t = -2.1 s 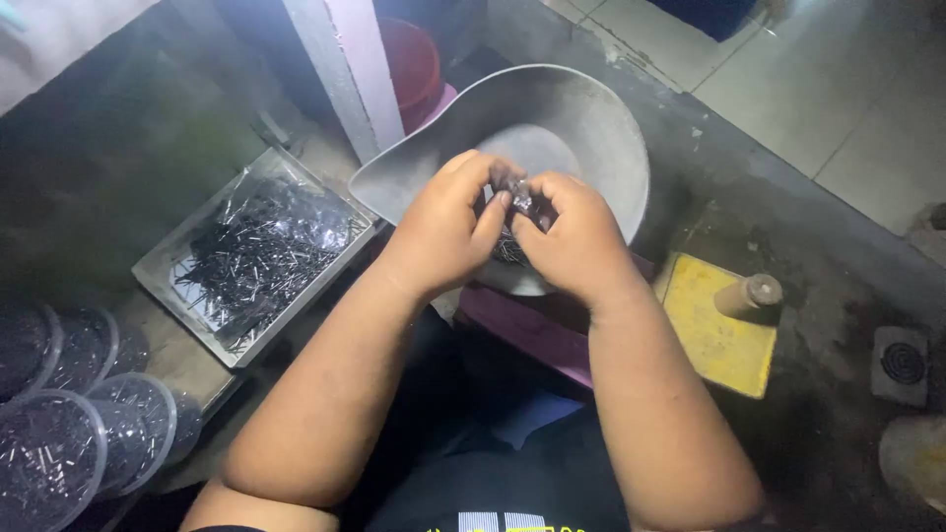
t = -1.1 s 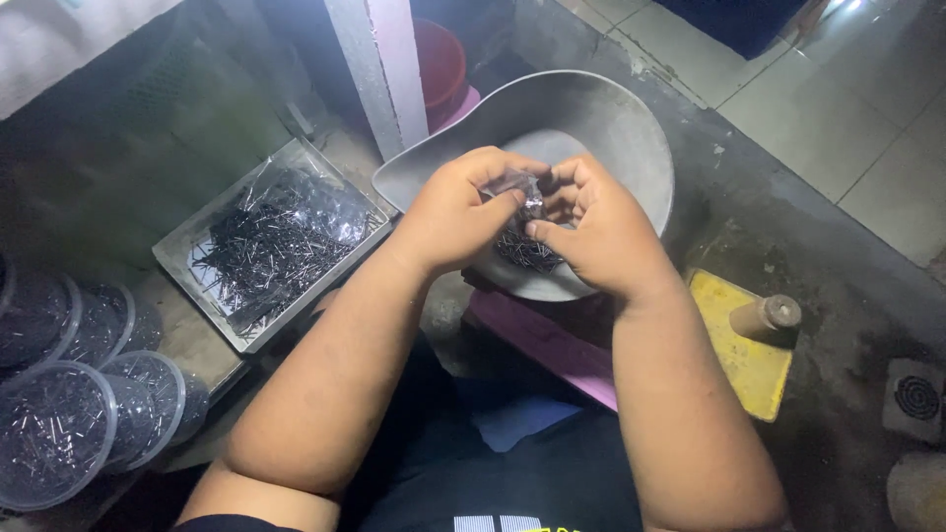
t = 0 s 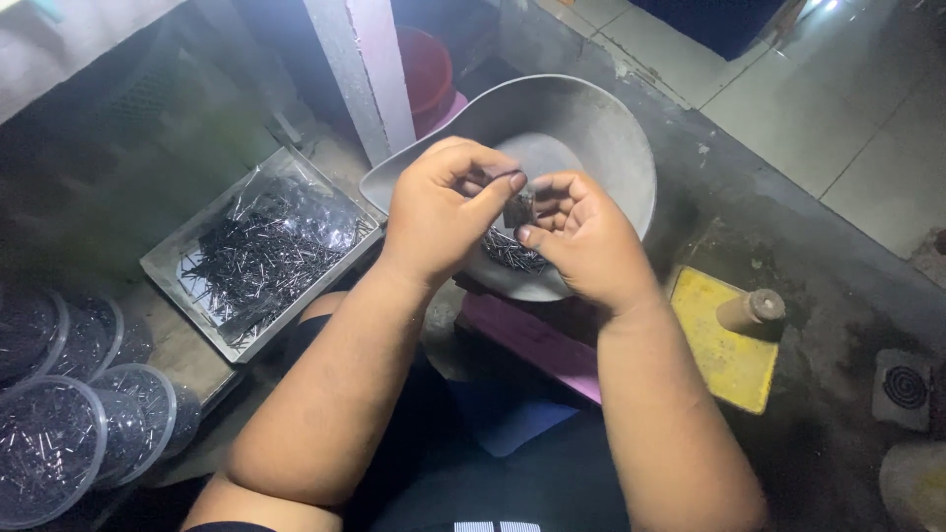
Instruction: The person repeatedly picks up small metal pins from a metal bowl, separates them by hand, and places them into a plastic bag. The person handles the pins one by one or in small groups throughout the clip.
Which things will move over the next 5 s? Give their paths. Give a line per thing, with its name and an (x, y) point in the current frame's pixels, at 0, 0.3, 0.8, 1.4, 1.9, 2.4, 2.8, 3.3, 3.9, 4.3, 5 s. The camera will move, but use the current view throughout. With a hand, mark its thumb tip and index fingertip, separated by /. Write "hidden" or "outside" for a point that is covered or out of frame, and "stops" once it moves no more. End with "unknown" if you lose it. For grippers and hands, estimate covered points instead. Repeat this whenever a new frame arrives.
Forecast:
small clear plastic bag of pins: (517, 204) (521, 205) (526, 200) (526, 198) (498, 199) (476, 206) (481, 223) (468, 203) (463, 196) (472, 198) (476, 218)
left hand: (515, 180)/(514, 166) (512, 178)/(506, 152) (521, 192)/(519, 172) (526, 174)/(531, 162) (503, 206)/(508, 180) (472, 217)/(491, 180) (484, 233)/(499, 212) (460, 217)/(471, 185) (454, 209)/(458, 188) (466, 208)/(465, 190) (467, 228)/(472, 202)
right hand: (516, 236)/(535, 187) (524, 220)/(532, 191) (527, 231)/(536, 183) (534, 201)/(535, 181) (534, 194)/(571, 136) (504, 229)/(504, 201) (514, 237)/(505, 225) (547, 223)/(540, 209) (541, 263)/(542, 237) (544, 263)/(549, 247) (567, 192)/(566, 186)

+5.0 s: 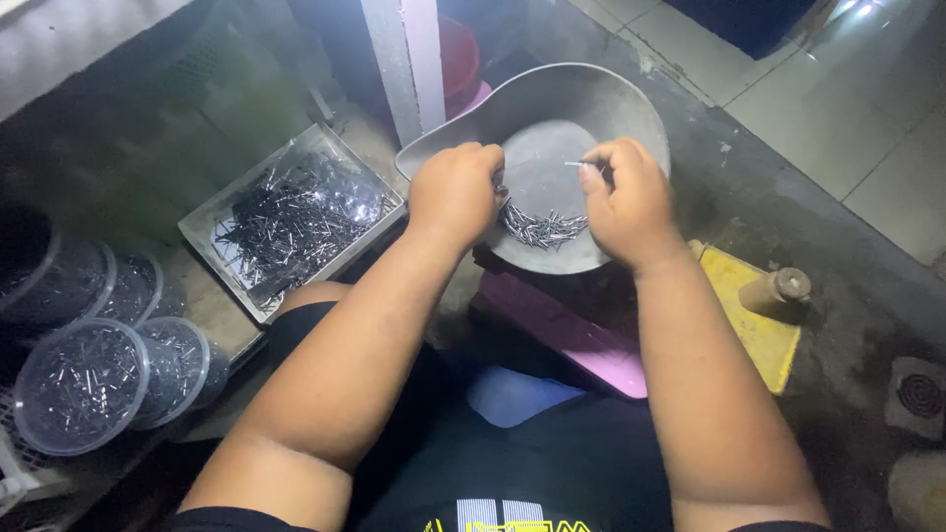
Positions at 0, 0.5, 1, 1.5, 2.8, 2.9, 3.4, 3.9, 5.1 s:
metal pin: (582, 163) (571, 179) hidden hidden hidden hidden hidden hidden hidden
right hand: (589, 165)/(588, 160) (578, 180)/(577, 174) (560, 215)/(567, 209) (563, 223)/(573, 234) (553, 214)/(559, 203) (551, 231)/(560, 212) (557, 205)/(570, 203) (591, 172)/(591, 176) (557, 236)/(567, 228)

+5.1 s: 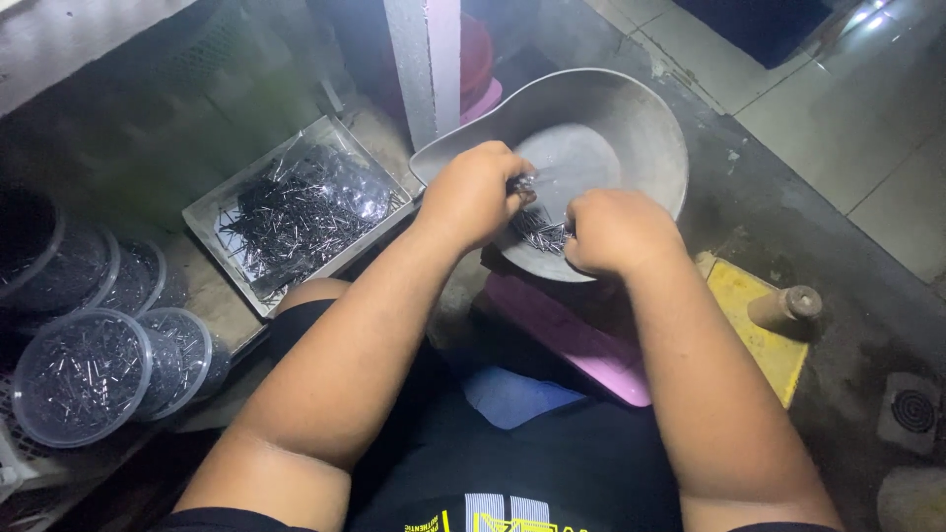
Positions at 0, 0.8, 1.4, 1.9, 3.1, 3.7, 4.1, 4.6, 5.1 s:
small clear plastic bag of pins: (523, 185) (523, 186) (523, 184) (523, 184) (554, 174) (572, 171) (567, 176) (545, 131) (550, 153)
metal pin: hidden (586, 174) (586, 190) (583, 192) (598, 154) (629, 149) (624, 153) hidden hidden
left hand: (521, 201)/(528, 177) (515, 197)/(523, 175) (509, 201)/(517, 169) (500, 198)/(517, 178) (551, 184)/(551, 160) (586, 182)/(585, 159) (582, 191)/(589, 159) (555, 153)/(544, 148) (554, 168)/(537, 165)
right hand: (571, 243)/(581, 234) (603, 185)/(604, 183) (593, 200)/(599, 196) (586, 198)/(595, 191) (623, 146)/(612, 119) (648, 158)/(633, 114) (658, 159)/(620, 103) (580, 221)/(573, 199) (560, 236)/(566, 230)

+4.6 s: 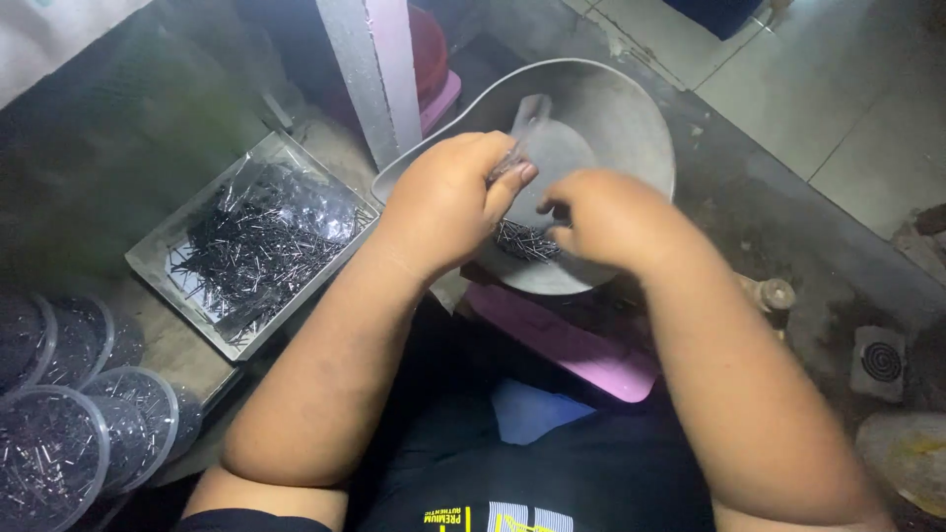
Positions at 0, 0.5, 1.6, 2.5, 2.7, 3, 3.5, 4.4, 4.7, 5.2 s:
small clear plastic bag of pins: (516, 148) (523, 170) (526, 179) (504, 169) (510, 177) (518, 186) (525, 192) (514, 196) (505, 179) (514, 187)
left hand: (529, 172)/(516, 165) (528, 186)/(509, 182) (539, 190)/(510, 180) (520, 179)/(507, 163) (530, 182)/(513, 174) (525, 194)/(511, 181) (554, 201)/(511, 192) (514, 213)/(517, 183) (517, 203)/(504, 181) (504, 199)/(507, 180)
right hand: (560, 234)/(550, 210) (540, 249)/(545, 241) (599, 166)/(622, 159) (555, 244)/(552, 226) (543, 252)/(541, 234) (554, 232)/(552, 222) (614, 182)/(608, 171) (558, 252)/(567, 243) (542, 255)/(547, 240) (536, 256)/(544, 241)

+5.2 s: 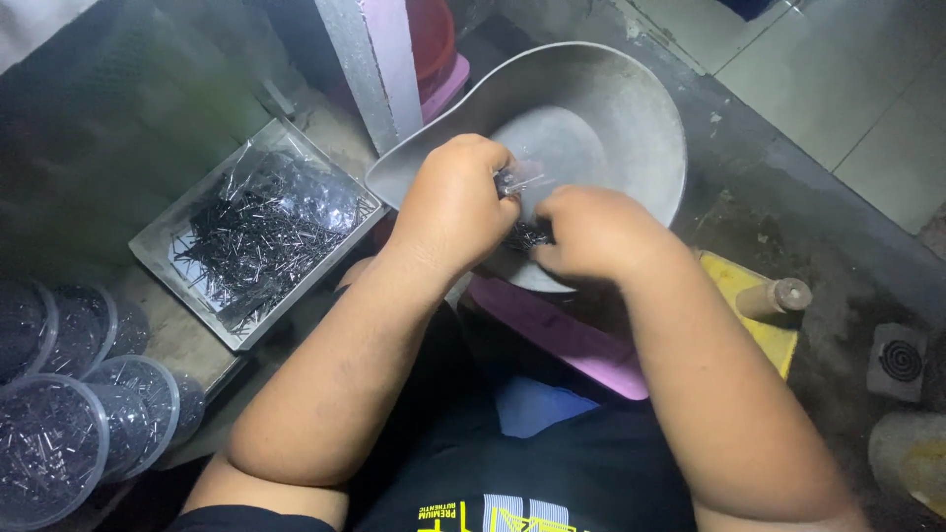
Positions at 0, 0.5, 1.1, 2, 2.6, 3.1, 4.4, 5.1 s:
left hand: (503, 192)/(507, 171) (508, 194)/(509, 166) (522, 193)/(513, 181) (537, 197)/(510, 178) (513, 192)/(513, 171) (506, 193)/(505, 171) (520, 210)/(517, 185) (524, 208)/(520, 188)
right hand: (536, 250)/(546, 234) (551, 222)/(553, 228) (635, 163)/(637, 145) (584, 168)/(577, 138) (536, 249)/(537, 227) (555, 214)/(550, 206) (603, 156)/(620, 137) (609, 142)/(632, 142)

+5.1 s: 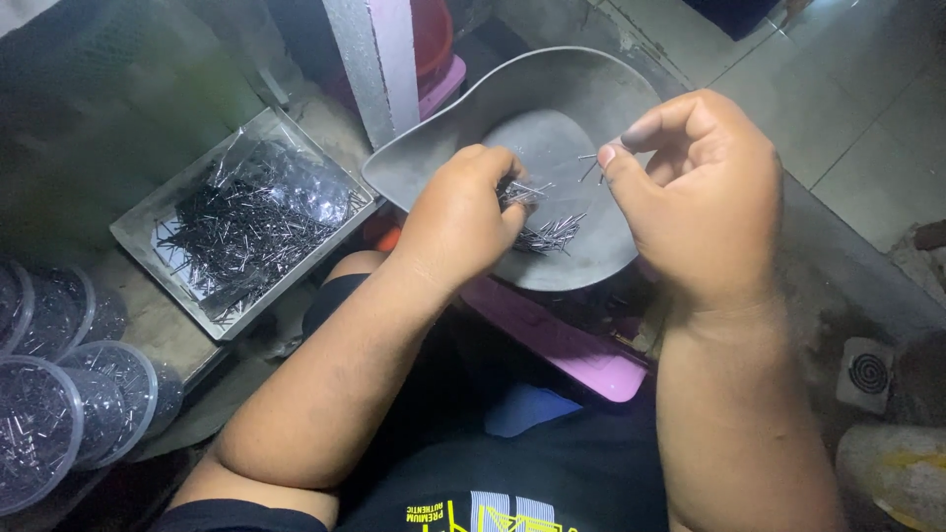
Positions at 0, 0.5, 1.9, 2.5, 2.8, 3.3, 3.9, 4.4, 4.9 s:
small clear plastic bag of pins: (517, 194) (521, 200) (571, 215) (578, 215) (572, 207) (558, 214) (559, 219) (549, 213) (551, 219)
left hand: (521, 207)/(518, 188) (534, 210)/(524, 196) (574, 233)/(570, 213) (567, 233)/(575, 199) (555, 223)/(567, 203) (544, 222)/(549, 199) (543, 219)/(543, 194) (546, 232)/(547, 195) (535, 205)/(537, 198)
right hand: (610, 145)/(631, 145) (601, 151)/(609, 142) (588, 207)/(593, 206) (606, 200)/(616, 197) (574, 229)/(588, 191) (556, 240)/(575, 202) (550, 244)/(571, 218) (548, 232)/(572, 222) (552, 242)/(560, 217)

